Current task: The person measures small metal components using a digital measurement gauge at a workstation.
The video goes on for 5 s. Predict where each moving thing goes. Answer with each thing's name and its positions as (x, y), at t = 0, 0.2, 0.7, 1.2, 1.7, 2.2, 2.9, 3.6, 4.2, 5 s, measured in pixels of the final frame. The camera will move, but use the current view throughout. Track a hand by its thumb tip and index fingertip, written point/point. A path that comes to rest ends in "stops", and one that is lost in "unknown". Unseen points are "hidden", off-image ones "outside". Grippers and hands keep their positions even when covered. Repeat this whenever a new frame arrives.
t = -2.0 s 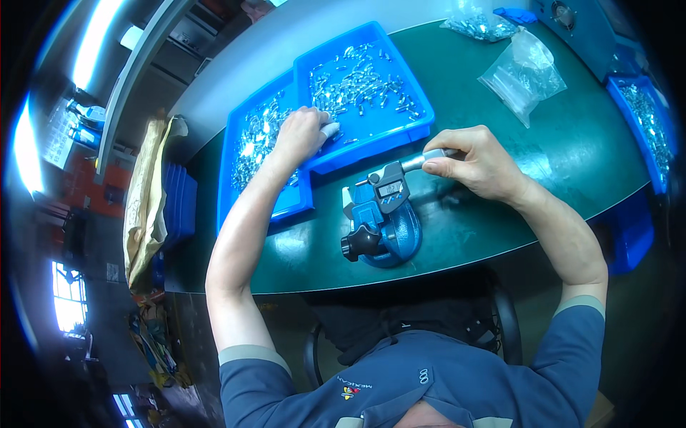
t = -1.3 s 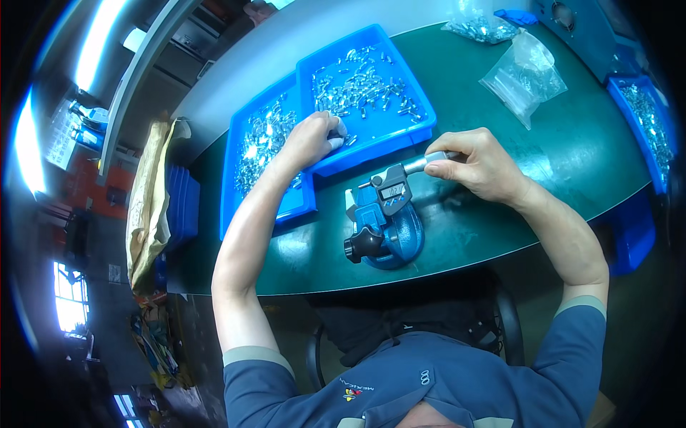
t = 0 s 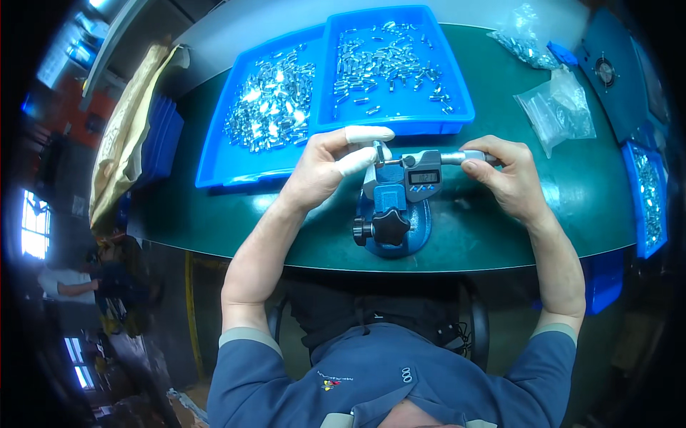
small shiny metal pin: hidden hidden hidden hidden hidden hidden hidden (377, 134) (386, 152) (383, 155)
left hand: (373, 152)/(387, 135) (376, 154)/(388, 136) (377, 154)/(391, 136) (374, 146)/(389, 133) (383, 147)/(395, 132) (376, 150)/(387, 136) (366, 112)/(367, 100) (374, 136)/(382, 119) (384, 154)/(390, 139) (384, 162)/(386, 143)

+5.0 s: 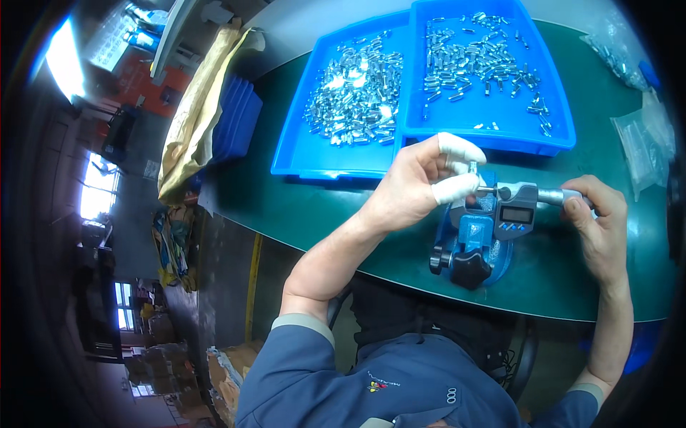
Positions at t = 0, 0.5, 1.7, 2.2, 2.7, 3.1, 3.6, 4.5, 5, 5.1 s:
small shiny metal pin: hidden hidden hidden hidden hidden (469, 93) (464, 171) stops
left hand: (474, 184)/(479, 160) (472, 188)/(477, 161) (460, 152)/(472, 151) (428, 130)/(434, 116) (457, 102)/(455, 88) (464, 105)/(470, 88) (461, 170)/(467, 151) stops

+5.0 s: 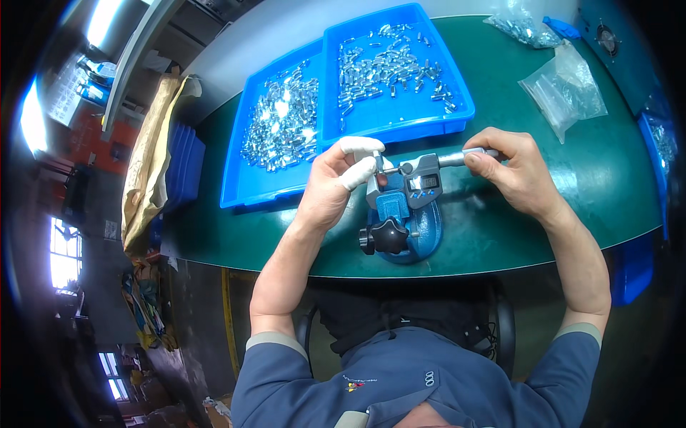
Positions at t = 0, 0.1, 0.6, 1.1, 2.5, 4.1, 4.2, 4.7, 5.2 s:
left hand: (375, 164)/(379, 147) (375, 163)/(378, 147) (371, 156)/(380, 146) (349, 142)/(356, 131) (366, 161)/(369, 142) (370, 169)/(372, 147) (371, 166)/(375, 146) (373, 164)/(377, 145) (361, 155)/(363, 136)

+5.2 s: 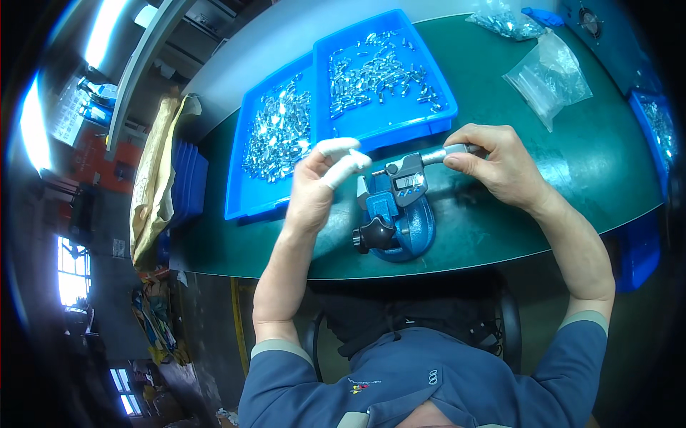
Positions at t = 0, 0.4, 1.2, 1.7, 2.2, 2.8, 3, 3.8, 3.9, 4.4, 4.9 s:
small shiny metal pin: hidden hidden (351, 126) (367, 166) (365, 167) (366, 165) (367, 166) (367, 165) (366, 165) (366, 165) hidden
left hand: (351, 160)/(352, 142) (288, 123)/(283, 109) (351, 131)/(352, 118) (363, 167)/(371, 151) (364, 170)/(368, 152) (361, 165)/(368, 151) (362, 166)/(370, 151) (363, 164)/(368, 151) (363, 165)/(369, 152) (362, 165)/(368, 151) (285, 112)/(277, 99)

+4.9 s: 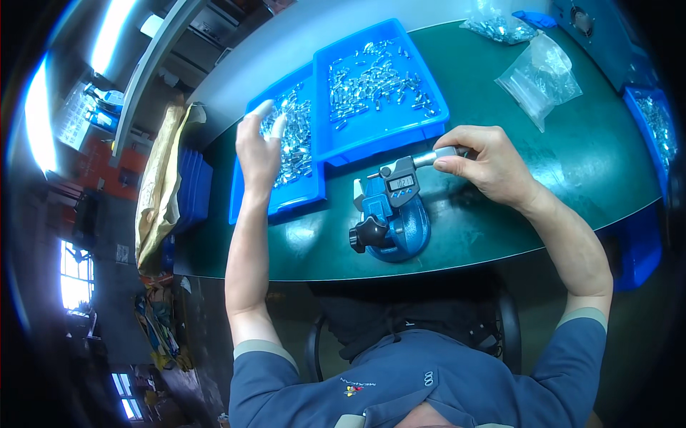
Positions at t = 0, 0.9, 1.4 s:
small shiny metal pin: hidden (342, 147) (357, 167)
left hand: (288, 120)/(280, 108) (345, 155)/(344, 137) (351, 170)/(356, 158)

